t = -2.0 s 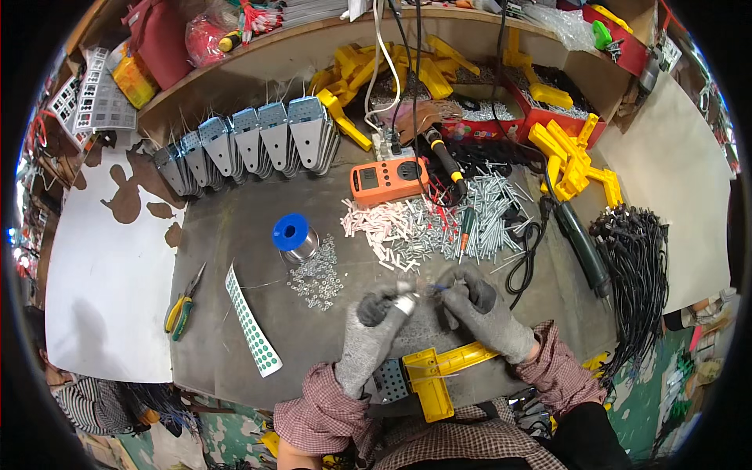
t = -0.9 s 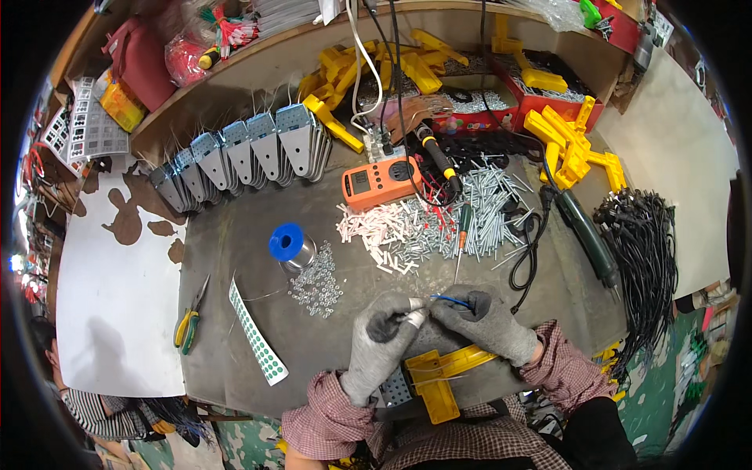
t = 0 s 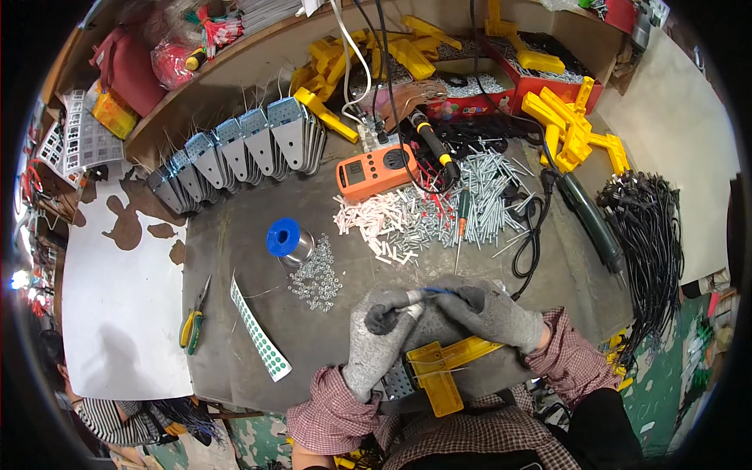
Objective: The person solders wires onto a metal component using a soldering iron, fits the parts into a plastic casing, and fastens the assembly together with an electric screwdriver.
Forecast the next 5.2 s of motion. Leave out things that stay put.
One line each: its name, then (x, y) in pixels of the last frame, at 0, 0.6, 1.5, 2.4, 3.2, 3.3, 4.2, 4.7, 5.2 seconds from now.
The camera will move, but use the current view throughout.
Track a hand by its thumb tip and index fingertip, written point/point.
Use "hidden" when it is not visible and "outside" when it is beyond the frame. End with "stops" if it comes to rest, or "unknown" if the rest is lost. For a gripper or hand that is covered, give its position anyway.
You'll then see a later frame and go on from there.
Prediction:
small red indicator light with thin wires: hidden hidden hidden hidden hidden hidden (438, 256) (432, 322) (410, 308)
small white insulating sleeve: hidden (429, 278) (440, 328) hidden (429, 308) (430, 298) (454, 292) (468, 289) hidden
left hand: (420, 313)/(416, 299) (411, 210)/(416, 195) (420, 310)/(421, 297) (426, 322)/(429, 310) (417, 311)/(416, 299) (419, 310)/(417, 299) (440, 272)/(428, 275) (439, 337)/(427, 323) (405, 320)/(404, 308)
right hand: (437, 310)/(429, 292) (448, 271)/(431, 260) (437, 309)/(433, 311) (456, 317)/(438, 291) (441, 300)/(429, 290) (439, 307)/(428, 291) (453, 260)/(450, 278) (441, 312)/(437, 303) (450, 333)/(448, 317)

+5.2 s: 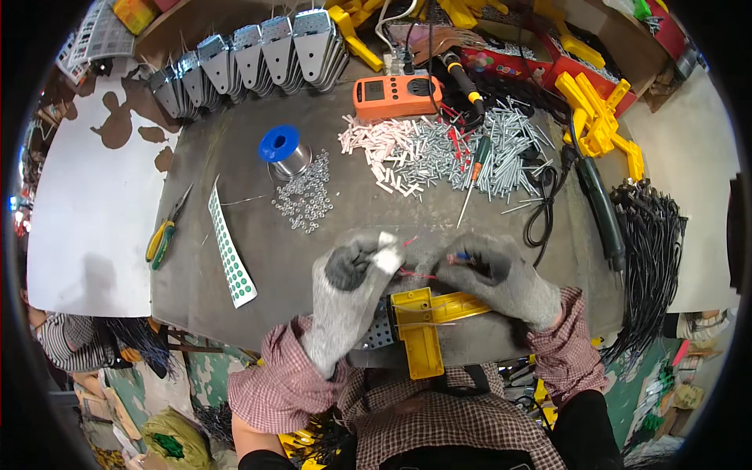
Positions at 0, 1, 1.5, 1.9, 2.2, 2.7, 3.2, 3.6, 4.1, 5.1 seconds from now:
black power cord with blue and red leads: (542, 214) (538, 223) (534, 221) (534, 222) (533, 220) (533, 222) (533, 219) (528, 221) (529, 223) (539, 223)
small red indicator light with thin wires: (405, 243) (438, 279) (442, 279) (442, 285) hidden hidden hidden hidden hidden (420, 282)
left hand: (398, 255)/(398, 243) (425, 295)/(422, 277) (430, 294)/(429, 280) (430, 294)/(427, 281) (426, 294)/(427, 275) (431, 292)/(429, 276) (428, 309)/(442, 296) (433, 301)/(428, 269) (438, 297)/(449, 272) (419, 286)/(428, 248)
right hand: (444, 283)/(445, 265) (457, 249)/(443, 254) (447, 274)/(444, 268) (447, 276)/(444, 264) (447, 278)/(434, 264) (446, 281)/(442, 275) (449, 286)/(437, 278) (448, 286)/(444, 280) (450, 296)/(448, 278) (445, 294)/(451, 279)

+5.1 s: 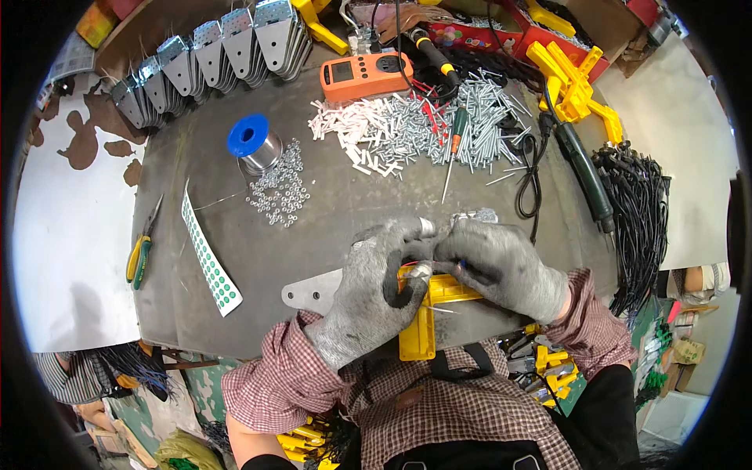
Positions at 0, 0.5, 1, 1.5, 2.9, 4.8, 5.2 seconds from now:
black power cord with blue and red leads: (530, 190) (546, 185) (537, 175) (521, 186) (519, 192) (512, 184) (512, 184)
yellow plastic casing half, hollow side: (427, 301) (427, 301) (448, 287) (431, 293) stops
grey triangular metal heating plate: (315, 291) (315, 291) (334, 293) (325, 300) stops
black and yellow soldering iron: (434, 54) (434, 54) (434, 54) (434, 54) (434, 54) (425, 58) (507, 103)
silver solder wire strand: (219, 200) (219, 200) (219, 200) (219, 200) (219, 200) (246, 93) (310, 192)
small red indicator light with thin wires: (414, 263) (392, 246) (409, 248) (424, 250) (411, 232) (409, 245) (409, 245)
left hand: (413, 267)/(419, 227) (389, 305)/(415, 284) (425, 328)/(442, 300) (435, 297)/(426, 269) (432, 289)/(427, 255) (193, 63)/(191, 48) (362, 240)/(376, 220)
right hand: (441, 272)/(445, 256) (438, 250)/(434, 254) (500, 255)/(481, 238) (467, 275)/(453, 254) (446, 275)/(439, 264) (446, 78)/(434, 50) (532, 61)/(509, 66)

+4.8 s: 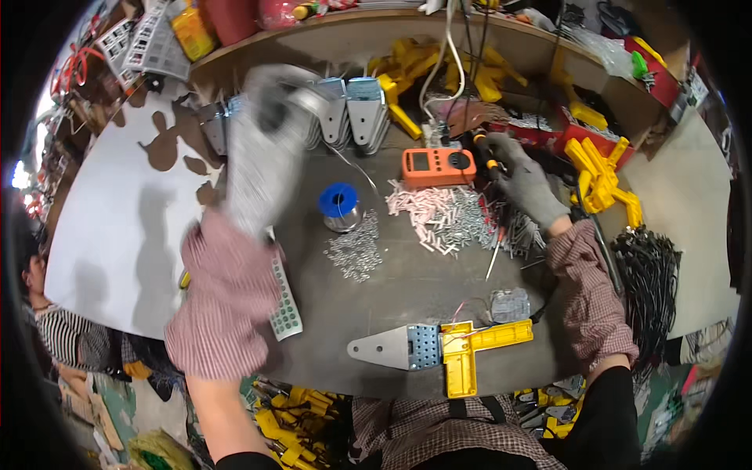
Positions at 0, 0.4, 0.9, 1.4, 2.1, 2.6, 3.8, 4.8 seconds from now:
black and yellow soldering iron: (488, 155) (546, 203) (501, 213) (500, 213) (527, 230) (521, 233) (612, 194) (494, 152)
silver solder wire strand: (350, 162) (390, 256) (392, 261) (390, 265) (401, 286) (401, 284) (318, 252) (318, 252)
left hand: (319, 128)/(316, 112) (424, 299)/(439, 285) (424, 298)/(438, 284) (432, 297)/(443, 282) (440, 330)/(455, 319) (444, 333)/(457, 318) (234, 297)/(246, 277) (456, 346)/(459, 328)
right hand: (501, 172)/(495, 147) (568, 166)/(551, 169) (510, 167)/(495, 172) (511, 167)/(497, 168) (535, 183)/(520, 197) (531, 188)/(514, 199) (626, 195)/(617, 184) (506, 322)/(498, 319)

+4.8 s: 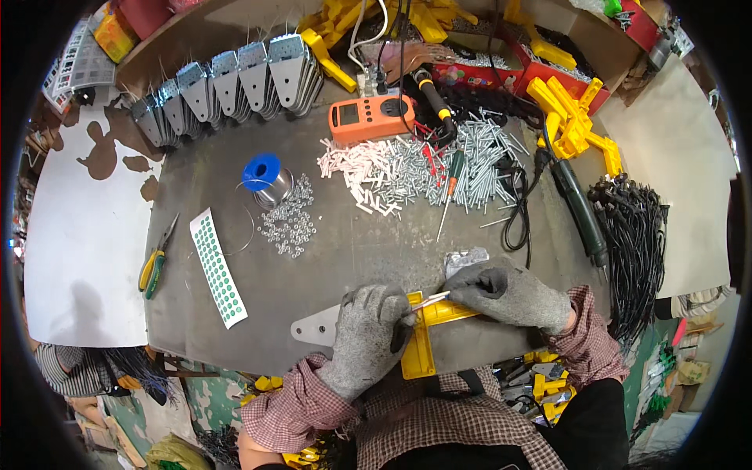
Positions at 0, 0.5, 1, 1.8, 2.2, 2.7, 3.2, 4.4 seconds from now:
yellow plastic casing half, hollow side: (424, 322) (429, 316) (434, 314) (414, 292) (405, 288) (401, 285) (407, 339) (410, 292)
grey triangular metal heating plate: (318, 328) (334, 319) (352, 310) (312, 318) (313, 320) (312, 319) hidden (321, 314)
green and orange screwdriver: (454, 176) (454, 176) (454, 176) (485, 288) (443, 285) (437, 287) (427, 198) (447, 190)
small white insulating sleeve: (432, 300) (421, 279) (423, 279) hidden hidden hidden hidden hidden
left hand: (407, 323)/(406, 303) (403, 342)/(417, 324) (405, 342)/(424, 307) (410, 336)/(404, 315) (412, 343)/(412, 321) (411, 335)/(407, 314) (419, 274)/(391, 197) (398, 327)/(411, 300)
right hand: (457, 295)/(450, 291) (431, 267)/(435, 261) (441, 258)/(439, 247) (440, 312)/(440, 287) (409, 305)/(421, 286) (402, 305)/(421, 287) (416, 255)/(412, 223) (493, 276)/(474, 262)

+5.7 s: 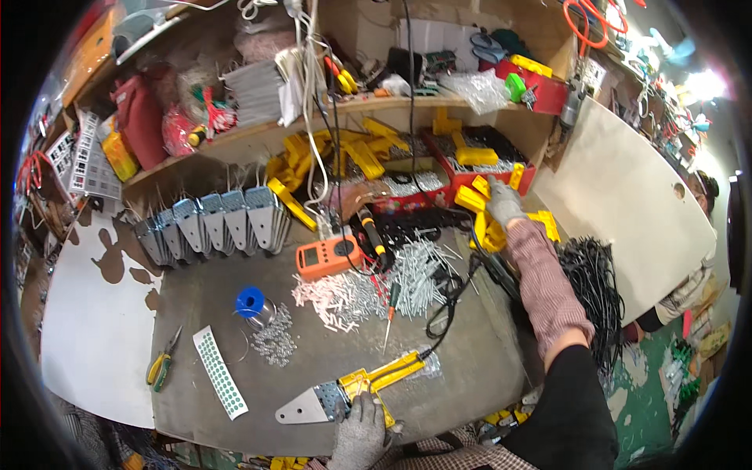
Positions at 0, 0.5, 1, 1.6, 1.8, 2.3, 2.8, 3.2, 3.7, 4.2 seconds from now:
yellow plastic casing half, hollow side: (371, 383) (363, 381) (362, 384) (341, 394) (343, 406) hidden hidden hidden hidden hidden
yellow plastic casing cover: (493, 197) (512, 227) (512, 315) (375, 393) (371, 394) (364, 387) (364, 387) (364, 387) (367, 386) (369, 382)
left hand: (393, 424)/(376, 403) (396, 431)/(370, 400) (399, 427)/(373, 401) (392, 435)/(381, 411) (374, 446)/(370, 416) (402, 387)/(378, 339) (343, 295)/(339, 286) (322, 311)/(323, 303) (356, 436)/(356, 424) (348, 299)/(344, 288)
right hand: (492, 199)/(492, 182) (520, 255)/(537, 224) (468, 314)/(466, 292) (387, 386)/(380, 359) (386, 385)/(377, 365) (381, 360)/(387, 353) (356, 292)/(356, 285) (370, 314)/(364, 305) (390, 428)/(382, 421) (362, 290)/(354, 281)

